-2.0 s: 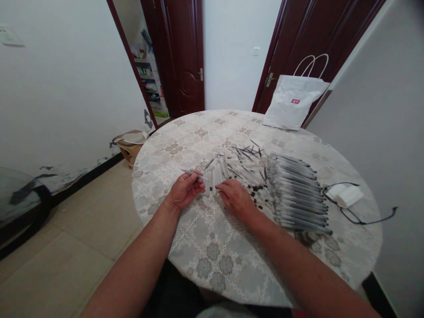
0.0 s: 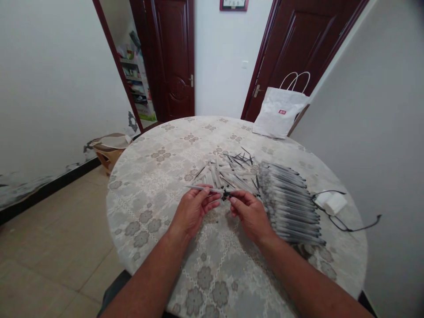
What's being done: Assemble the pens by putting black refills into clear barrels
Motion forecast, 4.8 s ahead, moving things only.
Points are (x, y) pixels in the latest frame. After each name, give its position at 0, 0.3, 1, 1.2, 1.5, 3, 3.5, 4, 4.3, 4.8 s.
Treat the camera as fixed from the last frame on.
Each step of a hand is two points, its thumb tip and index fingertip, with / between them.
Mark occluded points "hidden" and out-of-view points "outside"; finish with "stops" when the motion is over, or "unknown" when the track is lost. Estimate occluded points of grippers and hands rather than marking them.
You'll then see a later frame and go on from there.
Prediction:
clear pen barrel with refill: (205, 189) (209, 191) (213, 189) (212, 189) (213, 190) (215, 195) (215, 194) (212, 192) (215, 193) (216, 193)
left hand: (211, 188)/(211, 189) (213, 192)/(213, 190) (217, 190)/(218, 188) (216, 191)/(216, 189) (218, 191)/(218, 190) (224, 195)/(224, 196) stops
right hand: (231, 199)/(231, 196) (229, 197)/(230, 195) (231, 196)/(232, 194) (230, 198)/(231, 195) (231, 195)/(230, 197) (236, 202)/(233, 208) unknown

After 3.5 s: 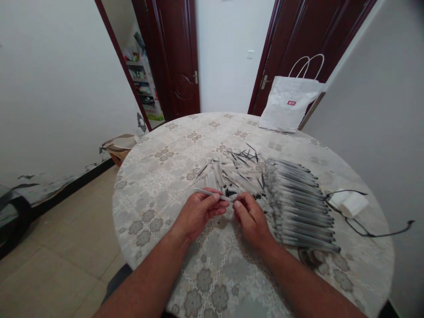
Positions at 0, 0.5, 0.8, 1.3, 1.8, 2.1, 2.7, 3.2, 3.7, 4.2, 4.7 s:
clear pen barrel with refill: (214, 195) (212, 193) (215, 194) (216, 194) (233, 183) (234, 183) (230, 182) (220, 189) (217, 191) stops
clear pen cap: hidden hidden hidden hidden hidden hidden (205, 190) (186, 179) (188, 179) (195, 179) (200, 183)
left hand: (221, 196)/(221, 195) (221, 196)/(221, 194) (221, 196)/(221, 194) (222, 197)/(223, 196) (212, 195)/(215, 189) (222, 199)/(220, 191) (206, 198)/(210, 189) (187, 185)/(183, 174) (190, 178)/(188, 173) (194, 178)/(192, 176) (199, 180)/(198, 178)

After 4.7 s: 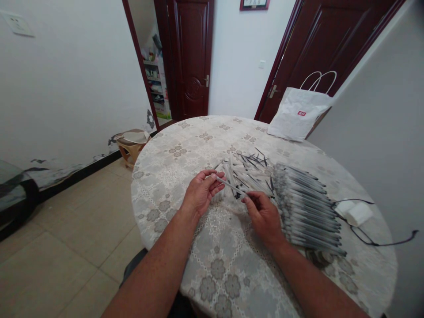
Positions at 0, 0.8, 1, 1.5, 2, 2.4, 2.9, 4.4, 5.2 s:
clear pen barrel with refill: (231, 186) (233, 187) (244, 198) (305, 189) (300, 184) hidden hidden hidden hidden
clear pen barrel: hidden hidden hidden hidden hidden hidden hidden (192, 175) (185, 169)
black pen refill: hidden hidden hidden hidden hidden hidden hidden (246, 189) (237, 180)
left hand: (217, 175)/(215, 173) (228, 179)/(226, 177) (237, 194)/(236, 190) (206, 173)/(203, 169) unknown
right hand: (246, 199)/(246, 196) (244, 199)/(241, 199) (257, 206)/(253, 203) (316, 195)/(311, 193) (312, 191)/(306, 188) (312, 191)/(307, 188) (255, 195)/(250, 194) (251, 199)/(252, 203) (254, 189)/(253, 189)

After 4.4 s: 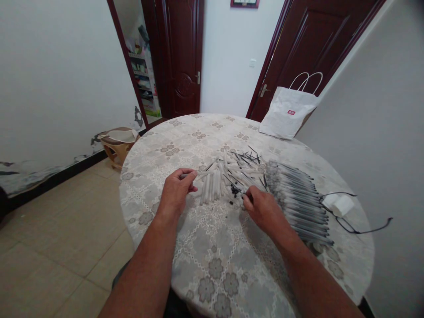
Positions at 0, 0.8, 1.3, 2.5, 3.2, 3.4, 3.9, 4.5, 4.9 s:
clear pen barrel: (187, 175) (180, 169) (189, 171) (193, 175) (211, 184) (214, 186) (196, 179) (210, 183) (209, 183)
black pen refill: (241, 187) (233, 179) (234, 177) (224, 183) (228, 190) hidden hidden hidden hidden
left hand: (198, 172)/(195, 173) (187, 166)/(186, 167) (190, 172)/(193, 164) (203, 175)/(198, 174) (219, 186)/(214, 184) (223, 191)/(220, 189) (209, 180)/(206, 179) (223, 189)/(219, 185) (223, 189)/(220, 187)
right hand: (247, 197)/(247, 200) (251, 187)/(249, 187) (252, 188)/(250, 187) (245, 191)/(243, 190) (236, 196)/(236, 193) (231, 198)/(231, 198) (232, 203)/(233, 205) (230, 195)/(231, 192) (231, 195)/(230, 191)

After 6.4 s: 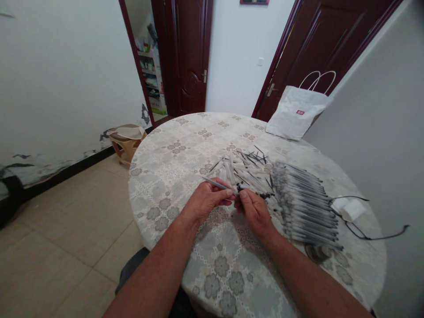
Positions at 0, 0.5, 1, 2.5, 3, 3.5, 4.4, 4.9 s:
clear pen barrel: (218, 184) (217, 184) (219, 184) (229, 181) (226, 184) (248, 183) (236, 182) (231, 189)
left hand: (234, 192)/(230, 190) (234, 192)/(229, 190) (234, 191)/(229, 190) (202, 169)/(201, 172) (218, 179)/(216, 181) (223, 182)/(221, 185) (225, 193)/(225, 192) (232, 212)/(234, 207)
right hand: (242, 193)/(237, 205) (241, 194)/(238, 204) (238, 196)/(236, 199) (249, 190)/(245, 204) (245, 192)/(241, 204) (256, 189)/(255, 183) (245, 193)/(245, 192) (239, 200)/(237, 198)

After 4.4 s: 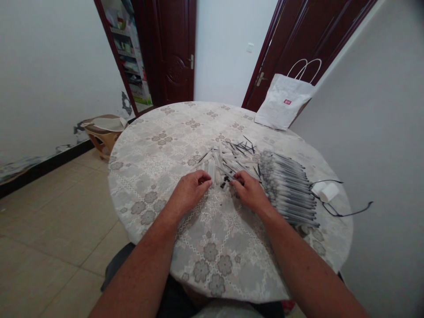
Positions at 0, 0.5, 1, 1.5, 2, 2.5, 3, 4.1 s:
clear pen barrel: (224, 172) (219, 179) (225, 173) (227, 167) (213, 177) (215, 177) (216, 179) (226, 188)
clear pen cap: hidden hidden hidden hidden (196, 168) (200, 169) (204, 171) hidden
left hand: (213, 183)/(213, 183) (220, 202)/(222, 197) (217, 204)/(223, 199) (218, 195)/(220, 194) (197, 165)/(196, 164) (202, 167)/(200, 165) (203, 167)/(201, 165) (222, 184)/(217, 181)
right hand: (233, 183)/(233, 181) (227, 190)/(225, 188) (231, 184)/(230, 185) (238, 177)/(235, 177) (229, 189)/(226, 184) (228, 188)/(224, 182) (227, 187)/(224, 189) (236, 196)/(235, 196)

